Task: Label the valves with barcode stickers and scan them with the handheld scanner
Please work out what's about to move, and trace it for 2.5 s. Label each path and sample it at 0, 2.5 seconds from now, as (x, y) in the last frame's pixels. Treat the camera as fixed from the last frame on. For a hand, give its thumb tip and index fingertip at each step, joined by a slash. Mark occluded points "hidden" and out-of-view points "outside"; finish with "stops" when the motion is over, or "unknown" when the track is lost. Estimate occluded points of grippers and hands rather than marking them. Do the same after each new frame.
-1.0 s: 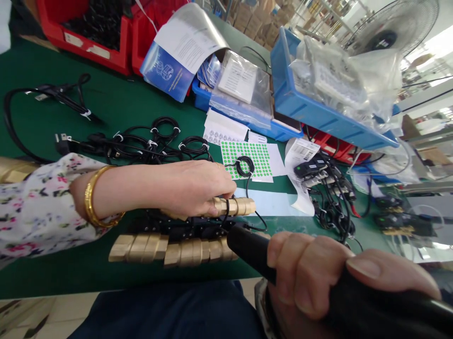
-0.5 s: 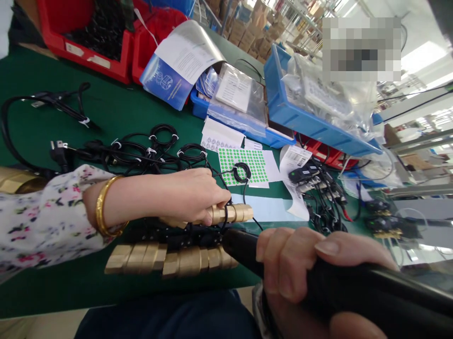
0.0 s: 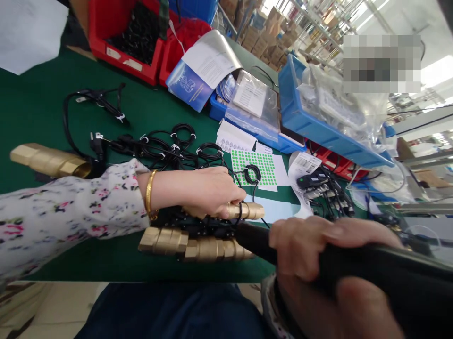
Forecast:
left hand: (228, 213)/(229, 206) (189, 211)/(204, 202)

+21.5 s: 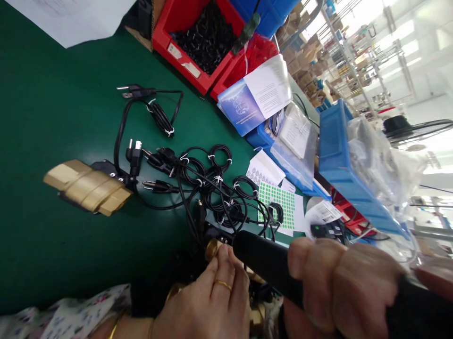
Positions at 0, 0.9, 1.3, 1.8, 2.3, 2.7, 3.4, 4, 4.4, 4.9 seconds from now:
black electric screwdriver with yellow cord sleeve: hidden (310, 267) hidden hidden outside outside outside outside outside outside
steel valve with black actuator: hidden hidden hidden (315, 300) (315, 300) (315, 300) (315, 300) (315, 321) (301, 284) (296, 276)
left hand: (229, 293)/(242, 263) (232, 299)/(242, 265) (222, 283)/(241, 268) outside (265, 331)/(308, 337) (269, 280)/(293, 268) (316, 328)/(329, 290) (311, 335)/(343, 323) (311, 319)/(321, 283) (309, 315)/(316, 275)

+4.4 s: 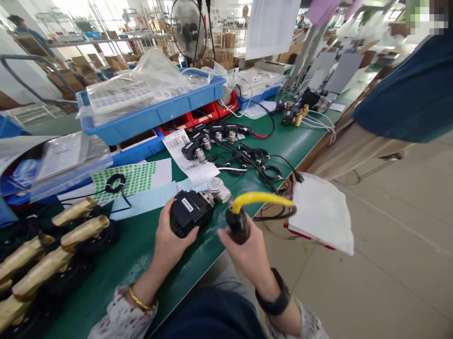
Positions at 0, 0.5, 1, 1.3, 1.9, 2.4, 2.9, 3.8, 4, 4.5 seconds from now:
black electric screwdriver with yellow cord sleeve: (238, 226) (188, 276) (183, 272) (182, 272) (184, 270) (187, 269) (187, 268) (188, 271) (215, 256) (246, 231)
right hand: (218, 232)/(226, 213) (187, 282)/(201, 224) (183, 281)/(197, 226) (185, 280)/(197, 225) (181, 280)/(197, 223) (180, 280)/(198, 224) (177, 277)/(190, 235) (178, 286)/(195, 226) (202, 268)/(214, 228) (227, 228)/(238, 209)

